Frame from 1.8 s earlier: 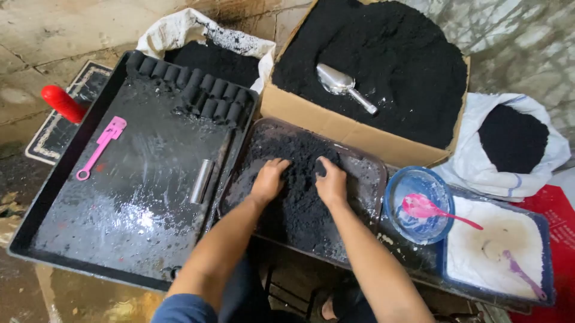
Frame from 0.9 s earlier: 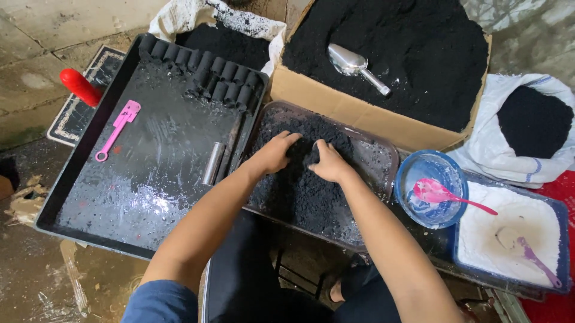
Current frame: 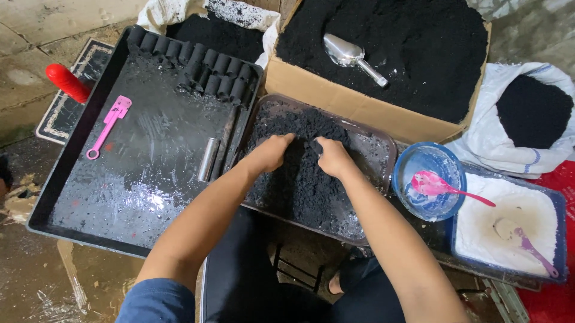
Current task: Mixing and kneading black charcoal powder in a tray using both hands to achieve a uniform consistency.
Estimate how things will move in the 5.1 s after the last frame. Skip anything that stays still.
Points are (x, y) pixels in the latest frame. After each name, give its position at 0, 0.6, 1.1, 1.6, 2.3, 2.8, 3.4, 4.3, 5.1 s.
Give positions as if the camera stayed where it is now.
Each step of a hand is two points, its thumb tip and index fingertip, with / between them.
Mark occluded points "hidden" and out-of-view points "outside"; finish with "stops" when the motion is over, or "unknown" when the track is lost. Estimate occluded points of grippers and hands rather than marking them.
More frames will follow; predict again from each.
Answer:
left hand: (280, 156)/(290, 142) (293, 169)/(303, 140) (290, 167)/(298, 154) (289, 150)/(299, 139) (288, 149)/(297, 143) (292, 184)/(304, 163) (293, 168)/(298, 169) (283, 175)/(297, 149) (284, 167)/(286, 162)
right hand: (323, 155)/(318, 139) (308, 166)/(310, 141) (314, 170)/(309, 152) (324, 152)/(325, 147) (324, 155)/(320, 150) (310, 190)/(315, 160) (326, 181)/(320, 169) (318, 181)/(326, 162) (326, 163)/(323, 156)

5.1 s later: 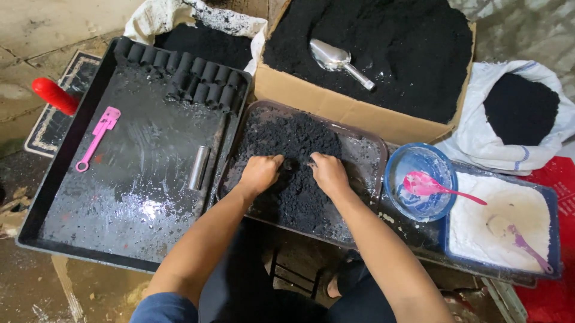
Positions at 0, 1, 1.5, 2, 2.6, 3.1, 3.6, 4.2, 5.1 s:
left hand: (274, 172)/(275, 167) (283, 182)/(291, 155) (280, 160)/(283, 155) (288, 157)/(288, 125) (297, 164)/(307, 139) (282, 162)/(296, 148) (274, 158)/(286, 147) (275, 157)/(296, 133) (284, 138)/(287, 140)
right hand: (315, 167)/(312, 160) (308, 179)/(311, 160) (321, 165)/(322, 154) (320, 150)/(318, 134) (303, 171)/(307, 144) (310, 168)/(306, 149) (312, 160)/(306, 145) (305, 159)/(302, 139) (312, 146)/(307, 138)

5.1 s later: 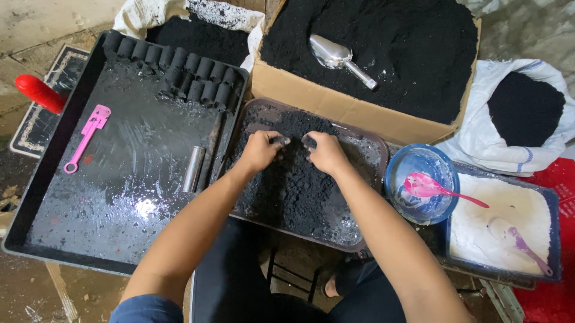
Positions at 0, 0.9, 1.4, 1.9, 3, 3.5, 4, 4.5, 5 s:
left hand: (282, 140)/(286, 143) (281, 147)/(283, 137) (296, 141)/(292, 116) (288, 161)/(297, 121) (283, 153)/(292, 135) (281, 158)/(292, 142) (277, 190)/(275, 148) (271, 181)/(273, 154) (264, 181)/(274, 155)
right hand: (312, 149)/(307, 140) (305, 151)/(302, 145) (314, 138)/(322, 126) (299, 163)/(305, 129) (310, 157)/(304, 132) (314, 154)/(315, 134) (299, 173)/(299, 152) (297, 176)/(327, 164) (308, 173)/(305, 157)

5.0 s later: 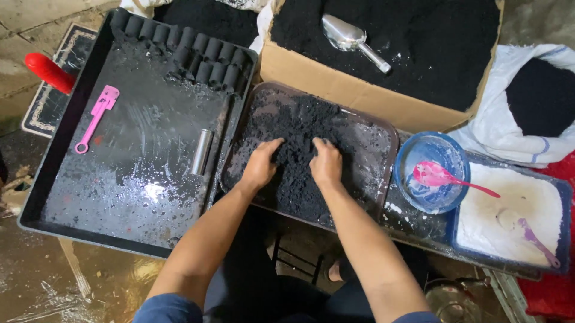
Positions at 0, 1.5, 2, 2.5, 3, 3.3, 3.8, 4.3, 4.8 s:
left hand: (272, 164)/(282, 138) (295, 150)/(297, 124) (278, 154)/(287, 141) (283, 144)/(285, 137) (299, 168)/(278, 127) (293, 162)/(302, 124) (286, 147)/(295, 129) (282, 157)/(296, 126) (280, 151)/(290, 134)
right hand: (316, 157)/(313, 141) (307, 143)/(315, 128) (310, 157)/(304, 135) (326, 149)/(318, 128) (314, 161)/(336, 149) (302, 155)/(314, 129) (309, 151)/(306, 130) (299, 176)/(303, 136) (306, 162)/(306, 135)

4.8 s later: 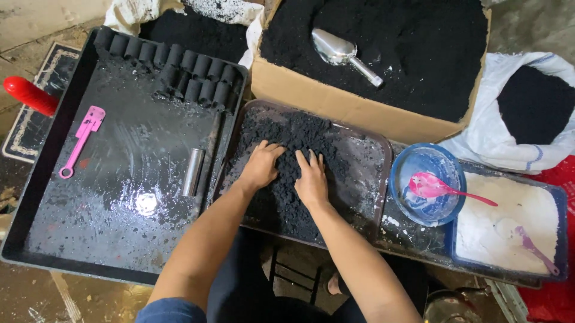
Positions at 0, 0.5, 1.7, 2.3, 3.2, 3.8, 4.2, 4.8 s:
left hand: (273, 169)/(283, 151) (272, 164)/(278, 148) (277, 168)/(284, 158) (278, 167)/(280, 154) (282, 167)/(285, 148) (279, 210)/(283, 150) (278, 186)/(286, 149) (283, 166)/(288, 155)
right hand: (300, 180)/(299, 153) (313, 162)/(315, 144) (305, 167)/(311, 156) (305, 170)/(304, 158) (304, 164)/(302, 152) (292, 205)/(303, 160) (300, 183)/(291, 151) (304, 170)/(305, 154)

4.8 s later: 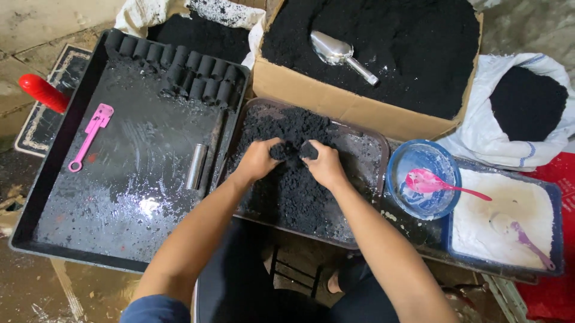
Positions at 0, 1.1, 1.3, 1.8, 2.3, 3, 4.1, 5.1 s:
left hand: (284, 158)/(289, 147) (290, 152)/(292, 148) (288, 153)/(290, 151) (279, 153)/(284, 152) (277, 175)/(270, 140) (283, 184)/(292, 148) (269, 152)/(280, 133) (274, 161)/(277, 154)
right hand: (304, 162)/(305, 147) (308, 152)/(311, 145) (307, 147)/(314, 144) (310, 154)/(313, 141) (306, 168)/(315, 151) (298, 175)/(299, 152) (312, 153)/(311, 140) (305, 165)/(306, 156)

